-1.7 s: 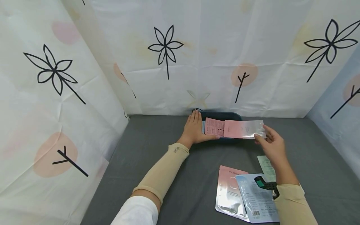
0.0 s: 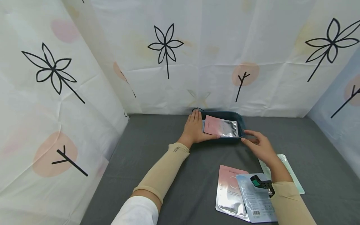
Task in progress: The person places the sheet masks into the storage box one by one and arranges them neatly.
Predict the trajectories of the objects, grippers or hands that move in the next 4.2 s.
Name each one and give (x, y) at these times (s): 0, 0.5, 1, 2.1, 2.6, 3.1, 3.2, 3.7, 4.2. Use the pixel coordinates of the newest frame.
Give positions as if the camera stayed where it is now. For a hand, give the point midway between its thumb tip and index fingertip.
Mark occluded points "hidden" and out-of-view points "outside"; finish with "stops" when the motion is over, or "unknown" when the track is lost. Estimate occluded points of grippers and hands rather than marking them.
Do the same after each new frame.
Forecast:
light green sheet mask packet: (286, 170) (286, 170) (286, 170) (277, 173) (280, 173) (279, 172) (279, 168) (278, 162) (272, 149)
right hand: (243, 135) (258, 145) (283, 157) (281, 164) (281, 164) (281, 160) (280, 159) (280, 152) (275, 140)

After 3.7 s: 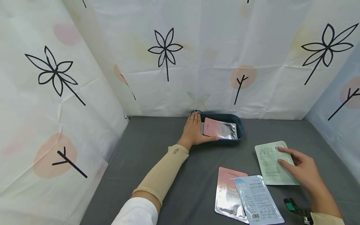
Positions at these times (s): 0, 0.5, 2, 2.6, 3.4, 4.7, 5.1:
light green sheet mask packet: (276, 162) (269, 150) (240, 127) (227, 129) (221, 129) stops
right hand: (278, 154) (273, 142) (252, 127) (244, 133) (247, 143) (262, 180) (260, 185)

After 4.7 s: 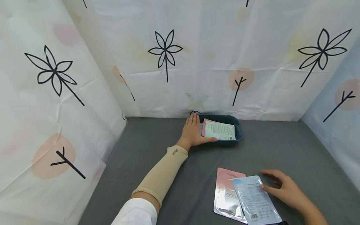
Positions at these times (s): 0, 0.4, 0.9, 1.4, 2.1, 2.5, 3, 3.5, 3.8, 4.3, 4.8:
light blue sheet mask packet: (256, 200) (256, 200) (256, 200) (256, 200) (255, 200) (255, 201) (258, 200) (262, 196) (265, 190) (269, 180) (271, 157)
right hand: (260, 180) (258, 185) (257, 188) (256, 189) (256, 189) (256, 189) (258, 187) (261, 181) (263, 176) (270, 166) (280, 146)

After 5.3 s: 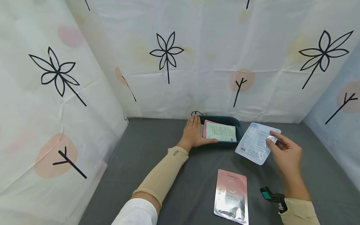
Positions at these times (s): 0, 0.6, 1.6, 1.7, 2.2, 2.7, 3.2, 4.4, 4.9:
light blue sheet mask packet: (258, 143) (252, 135) (239, 135) (238, 134) (232, 132) (226, 131) (226, 131) (221, 132) (221, 132)
right hand: (271, 136) (264, 132) (256, 136) (255, 136) (247, 136) (240, 139) (241, 133) (236, 127) (241, 132)

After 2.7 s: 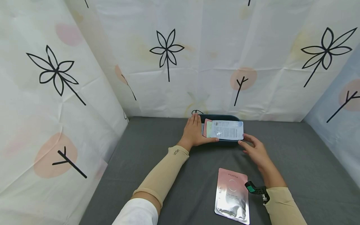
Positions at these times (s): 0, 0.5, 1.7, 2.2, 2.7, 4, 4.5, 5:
right hand: (241, 138) (242, 132) (237, 126) (242, 130) (250, 148) (249, 178) (244, 184) (239, 187)

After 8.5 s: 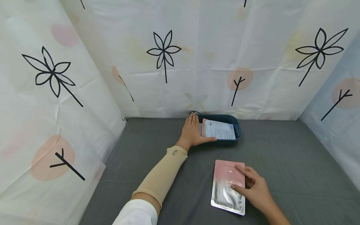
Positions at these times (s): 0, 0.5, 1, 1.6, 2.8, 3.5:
pink and silver sheet mask packet: (229, 186) (240, 173) (253, 155) (250, 139) (235, 129) hidden
right hand: (233, 176) (247, 164) (259, 148) (258, 132) (250, 131) unknown

